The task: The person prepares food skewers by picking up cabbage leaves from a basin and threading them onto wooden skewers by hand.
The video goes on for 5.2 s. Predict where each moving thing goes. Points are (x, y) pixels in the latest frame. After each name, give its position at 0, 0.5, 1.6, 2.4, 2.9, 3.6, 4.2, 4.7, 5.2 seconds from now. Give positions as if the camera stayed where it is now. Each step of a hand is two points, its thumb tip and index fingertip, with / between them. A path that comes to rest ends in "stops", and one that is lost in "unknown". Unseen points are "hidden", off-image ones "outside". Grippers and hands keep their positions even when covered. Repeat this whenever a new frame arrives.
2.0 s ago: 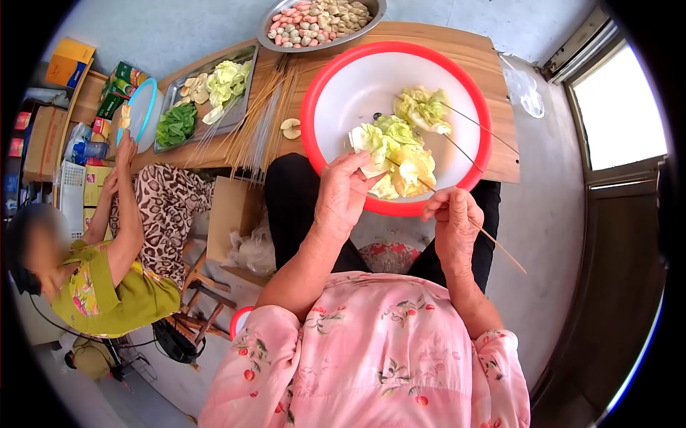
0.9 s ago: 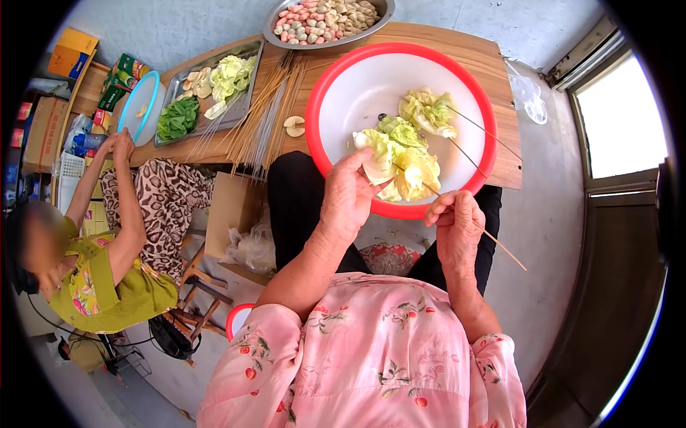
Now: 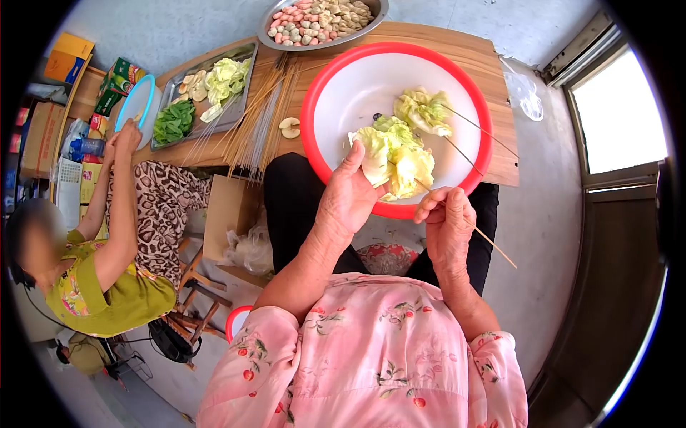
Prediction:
wooden skewer with cabbage leaves: (437, 197) (432, 203) (432, 195) (437, 190) (450, 186) (467, 182) (463, 183) (462, 192) (461, 192)
pale green cabbage leaf: (374, 153) (374, 158) (395, 167) (392, 163) (407, 157) (428, 150) (422, 158) (419, 166) (416, 167)
pale yellow cabbage leaf: hidden hidden hidden hidden (373, 178) (376, 159) (376, 130) (369, 137) (374, 141)
left hand: (360, 141)/(379, 134) (366, 144)/(381, 137) (384, 155)/(395, 147) (387, 152)/(395, 148) (355, 171)/(369, 160) (378, 145)/(382, 149) (364, 141)/(370, 127) (365, 146)/(368, 131) (368, 150)/(372, 137)
right hand: (461, 190)/(436, 199) (444, 195)/(419, 200) (430, 191)/(424, 188) (442, 188)/(437, 187) unknown

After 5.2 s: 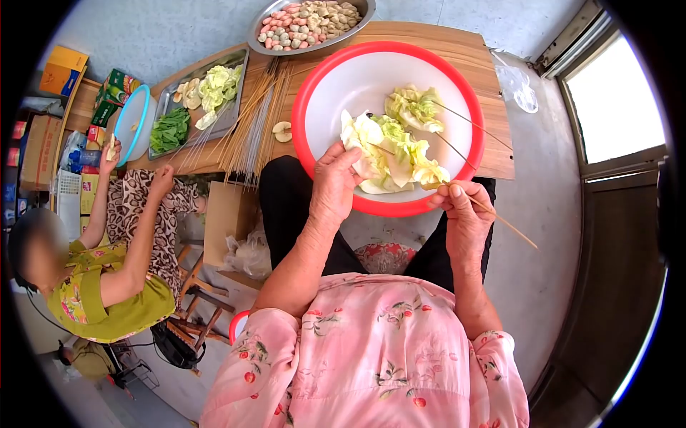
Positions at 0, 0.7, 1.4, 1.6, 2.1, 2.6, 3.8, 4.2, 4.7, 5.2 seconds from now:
wooden skewer with cabbage leaves: (452, 186) (459, 187) (452, 176) (450, 173) (454, 180) (455, 186) (444, 190) (437, 189) (431, 188) (427, 183)
pale green cabbage leaf: (405, 163) (410, 162) (413, 163) (422, 159) (412, 164) (408, 167) (400, 167) stops
right hand: (459, 187)/(453, 186) (464, 187)/(460, 185) (471, 182)/(464, 182) (472, 182)/(465, 181) (472, 182)/(464, 184) (466, 186)/(461, 187) (449, 189)/(444, 187) (450, 189)/(443, 187) stops

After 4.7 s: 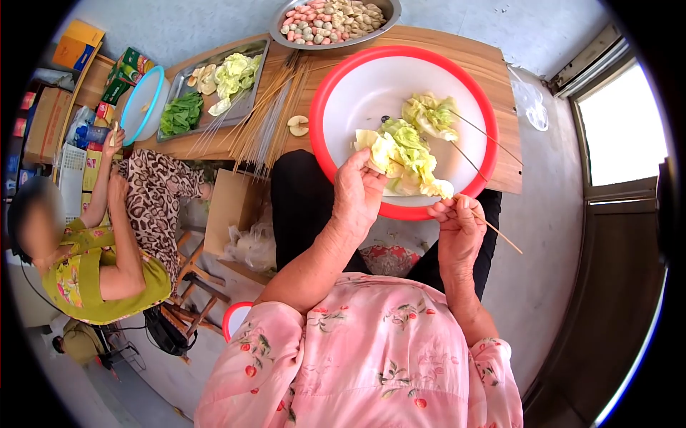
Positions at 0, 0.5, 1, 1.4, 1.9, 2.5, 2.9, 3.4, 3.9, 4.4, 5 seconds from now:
wooden skewer with cabbage leaves: (445, 196) (442, 191) (435, 184) (415, 173) (377, 174) (359, 173) (364, 171) (383, 168) (451, 120) (458, 117) (455, 122)
pale green cabbage leaf: (413, 171) (413, 170) (409, 166) (388, 149) (355, 148) (344, 146) (351, 143) (369, 134) (427, 102) (431, 104) hidden
pale yellow cabbage leaf: (375, 150) (378, 150) (375, 147) (355, 134) (331, 123) (327, 115) (331, 111) (338, 103) (414, 91) (425, 97) (426, 97)
left hand: (366, 148)/(380, 142) (372, 148)/(386, 140) (366, 147)/(385, 136) (340, 132)/(361, 120) (308, 121)/(328, 110) (318, 129)/(349, 124) (327, 135)/(347, 125) (344, 126)/(350, 113) (338, 69)/(340, 73) (324, 60)/(327, 64) (267, 65)/(272, 66)
right hand: (467, 199)/(457, 198) (466, 195)/(455, 195) (453, 187)/(442, 187) (431, 182)/(418, 181) (406, 222)/(403, 209) (384, 224)/(375, 220) (385, 217)/(376, 217) (411, 214)/(406, 210) (474, 145)/(475, 146) (481, 138)/(485, 137) (461, 143)/(462, 125)

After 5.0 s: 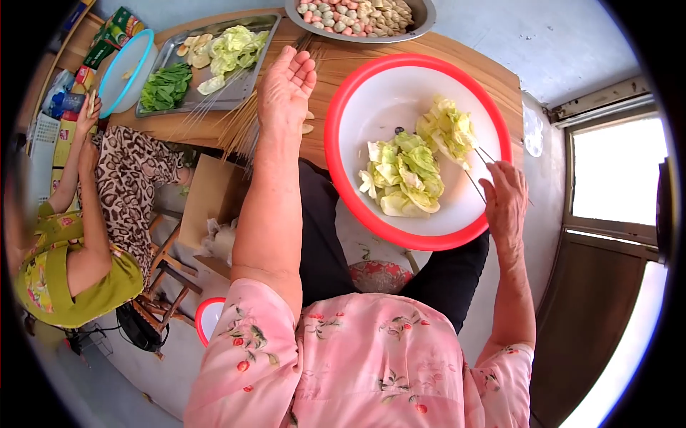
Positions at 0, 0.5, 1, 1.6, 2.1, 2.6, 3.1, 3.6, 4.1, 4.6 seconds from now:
thin wooden skewer: hidden hidden hidden hidden hidden hidden (258, 161) (417, 244) (452, 244) (455, 247)
left hand: (289, 50)/(293, 51) (268, 121)/(266, 119) (262, 136)/(257, 134) (269, 135)/(267, 136) (268, 136)/(266, 138) (269, 135)/(266, 137) (252, 156)/(254, 154) (405, 255)/(412, 251) (393, 160)/(380, 142) (387, 161)/(384, 152)
right hand: (485, 183)/(492, 166) (431, 212)/(434, 205) (431, 212)/(434, 206) (430, 212)/(433, 208) (430, 211)/(432, 207) (430, 212)/(433, 207) (430, 213)/(434, 209) (418, 230)/(436, 200) (439, 229)/(444, 227) (442, 232)/(447, 226)

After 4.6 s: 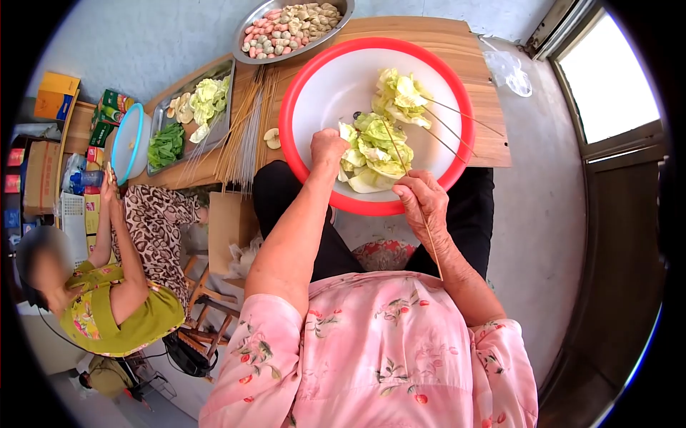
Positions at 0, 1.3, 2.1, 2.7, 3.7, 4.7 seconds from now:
thin wooden skewer: (417, 199) (440, 193) (431, 193) (437, 182) (432, 151) (406, 130)
large green-white cabbage leaf: (349, 150) (364, 164) (369, 182) (356, 166) (298, 131) (305, 127)
left hand: (349, 146)/(345, 140) (357, 163)/(362, 158) (368, 165)/(368, 148) (335, 160)/(350, 157) (275, 123)/(285, 113) (278, 119)/(296, 113)
right hand: (395, 188)/(401, 181) (417, 167)/(409, 161) (380, 174)/(376, 170) (407, 150)/(394, 144) (398, 136)/(395, 131) (366, 115)/(369, 113)

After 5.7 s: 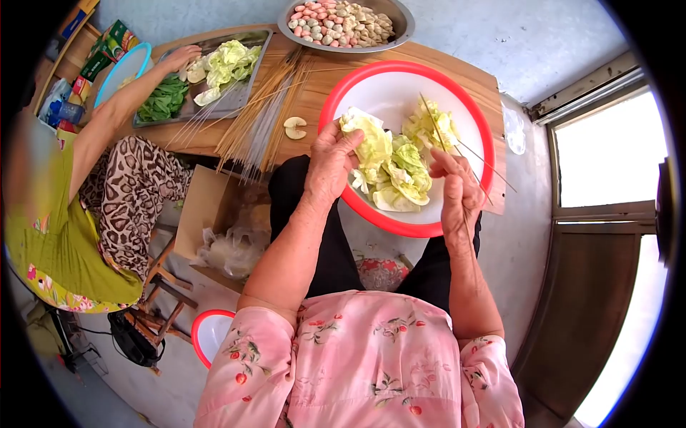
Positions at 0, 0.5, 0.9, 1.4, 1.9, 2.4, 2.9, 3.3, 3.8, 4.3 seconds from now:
thin wooden skewer: (450, 166) (445, 213) (443, 211) (438, 198) (431, 190) (421, 183) (460, 197) (472, 205) stops
large green-white cabbage leaf: (368, 139) (368, 136) (370, 140) (368, 139) (372, 141) (383, 149) (429, 161) (446, 165) stops
small whitish cabbage leaf: hidden hidden hidden hidden hidden hidden (372, 179) (373, 175) (392, 156) (385, 125)
left hand: (361, 133)/(361, 121) (359, 130)/(359, 120) (360, 133)/(367, 125) (351, 123)/(360, 119) (348, 124)/(372, 123) (361, 134)/(379, 136) (374, 143)/(378, 141) (352, 170)/(363, 173) (376, 150)/(378, 148) (373, 129)/(375, 120)
right hand: (450, 174)/(437, 151) (454, 199)/(420, 197) (445, 195)/(415, 191) (451, 185)/(419, 183) (451, 179)/(419, 177) (444, 174)/(412, 173) (479, 188)/(452, 183) (488, 193)/(464, 187) stops

